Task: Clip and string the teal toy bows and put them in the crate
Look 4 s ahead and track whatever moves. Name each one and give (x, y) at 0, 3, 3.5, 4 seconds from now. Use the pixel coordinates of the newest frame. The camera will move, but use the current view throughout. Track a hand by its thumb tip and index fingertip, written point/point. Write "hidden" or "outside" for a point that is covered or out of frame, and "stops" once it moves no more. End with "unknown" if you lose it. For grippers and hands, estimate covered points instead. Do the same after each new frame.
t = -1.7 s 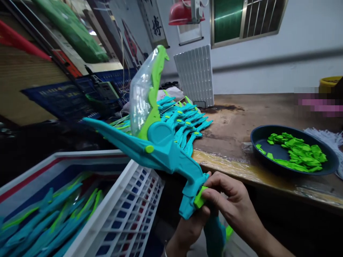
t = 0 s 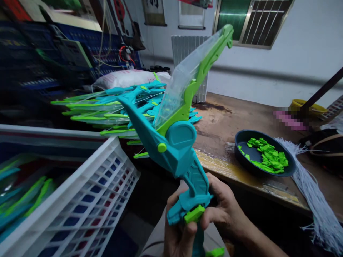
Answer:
right hand: (204, 227)/(195, 193) (291, 201)/(295, 203) (311, 208)/(307, 204) (309, 199)/(314, 205)

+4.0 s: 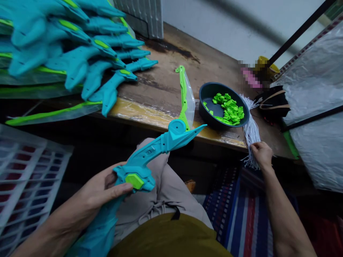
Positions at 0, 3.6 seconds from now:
right hand: (250, 143)/(252, 146) (215, 144)/(210, 146)

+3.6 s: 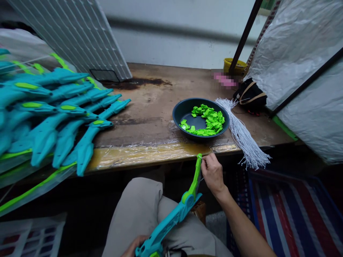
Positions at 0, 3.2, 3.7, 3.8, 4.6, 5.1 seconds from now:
white bowstring: (211, 151) hidden hidden outside outside outside

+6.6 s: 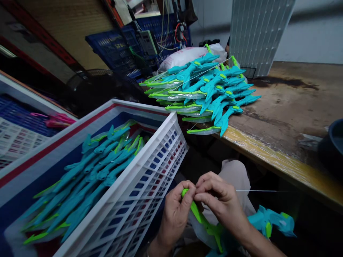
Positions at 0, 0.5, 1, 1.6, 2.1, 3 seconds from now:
left hand: (193, 187)/(194, 198) (197, 197)/(197, 196) (197, 190)/(195, 198) (203, 190)/(201, 195) (206, 188)/(203, 198) (207, 192)/(202, 200)
right hand: (194, 194)/(198, 200) (194, 188)/(201, 195) (201, 192)/(203, 201) (208, 191)/(208, 200) (212, 192)/(205, 194) (209, 197)/(202, 193)

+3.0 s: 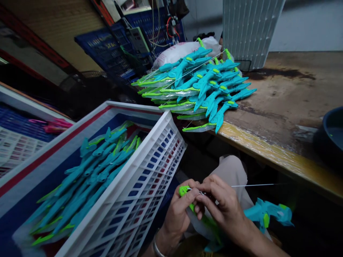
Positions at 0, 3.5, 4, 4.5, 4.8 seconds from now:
teal and green toy bow: (278, 212) (244, 101) stops
teal and green toy bow: hidden hidden hidden (239, 139) (246, 154)
white bowstring: (249, 186) (222, 102) hidden hidden hidden
right hand: (200, 194)/(194, 191) outside unknown

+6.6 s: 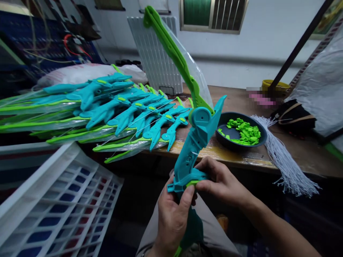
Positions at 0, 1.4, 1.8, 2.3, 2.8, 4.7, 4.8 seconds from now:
teal and green toy bow: (186, 182) (160, 154) (167, 164) (166, 170) (167, 173) hidden hidden
small green plastic clip: hidden hidden (215, 133) (169, 166) (169, 169) hidden hidden
left hand: (194, 182)/(191, 181) (170, 146)/(172, 144) (172, 157)/(177, 153) (171, 163)/(173, 169) (172, 164)/(176, 171) unknown
right hand: (195, 184)/(197, 174) (223, 133)/(226, 133) (216, 132)/(213, 132) (173, 166)/(172, 167) (173, 172)/(167, 169) (263, 151)/(267, 153) (266, 154)/(270, 155)

